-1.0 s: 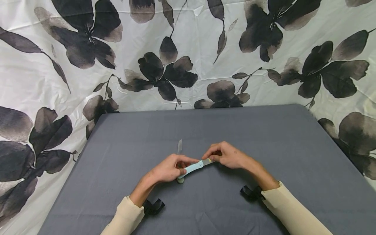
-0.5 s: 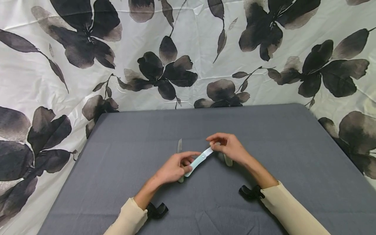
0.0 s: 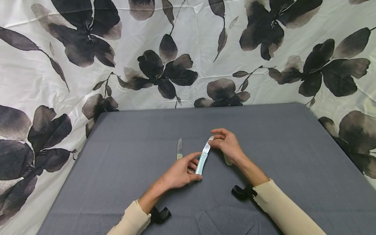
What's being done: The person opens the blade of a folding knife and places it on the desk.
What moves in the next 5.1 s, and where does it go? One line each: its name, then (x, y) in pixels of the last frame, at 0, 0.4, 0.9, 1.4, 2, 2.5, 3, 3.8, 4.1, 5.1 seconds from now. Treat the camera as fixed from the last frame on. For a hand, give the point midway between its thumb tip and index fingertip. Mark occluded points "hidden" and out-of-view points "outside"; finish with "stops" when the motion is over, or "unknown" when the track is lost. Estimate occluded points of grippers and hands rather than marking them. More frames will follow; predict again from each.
pale green folding knife: (227, 160) (227, 160) (227, 160) (227, 160) (227, 160) (227, 160) (227, 160) (227, 160) (220, 166) (222, 163)
left hand: (207, 166) (206, 168) (207, 167) (207, 168) (208, 165) (216, 161) (225, 162) (228, 169) stops
right hand: (215, 137) (212, 138) (210, 139) (209, 143) (211, 141) (221, 137) (233, 141) (230, 149) (230, 153) (229, 152)

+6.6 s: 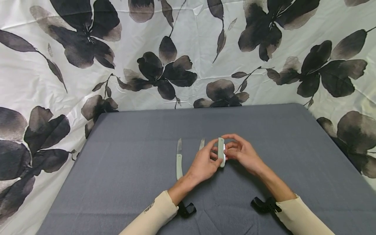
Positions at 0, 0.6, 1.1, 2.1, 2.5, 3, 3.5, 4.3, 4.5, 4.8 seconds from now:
pale green folding knife: (221, 152) (220, 154) (220, 155) (219, 153) (216, 149) (217, 148) (215, 155) (215, 158) (215, 156) (214, 154)
left hand: (226, 149) (224, 152) (225, 152) (223, 150) (221, 148) (221, 147) (219, 154) (219, 157) (219, 156) (218, 155)
right hand: (227, 144) (228, 146) (230, 147) (231, 150) (231, 148) (232, 146) (232, 152) (233, 153) (233, 151) (232, 150)

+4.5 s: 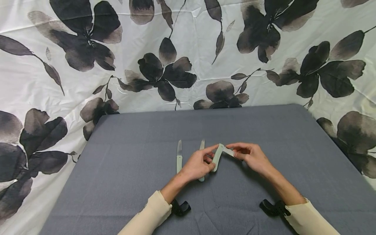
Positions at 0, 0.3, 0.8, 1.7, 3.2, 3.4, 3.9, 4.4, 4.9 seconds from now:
pale green folding knife: (217, 155) (217, 153) (215, 153) (214, 160) (214, 162) (214, 163) (215, 164) (215, 167) (215, 168)
left hand: (221, 155) (220, 154) (219, 153) (218, 160) (217, 163) (216, 164) (216, 166) stops
right hand: (235, 150) (234, 149) (234, 147) (234, 153) (233, 155) (233, 156) (232, 157) stops

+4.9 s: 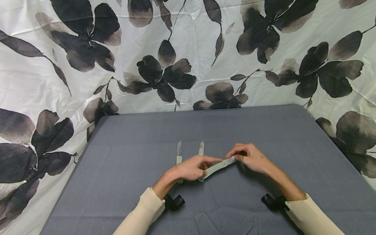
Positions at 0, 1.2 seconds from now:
pale green folding knife: (219, 166) (227, 164)
left hand: (218, 167) (233, 170)
right hand: (235, 157) (237, 140)

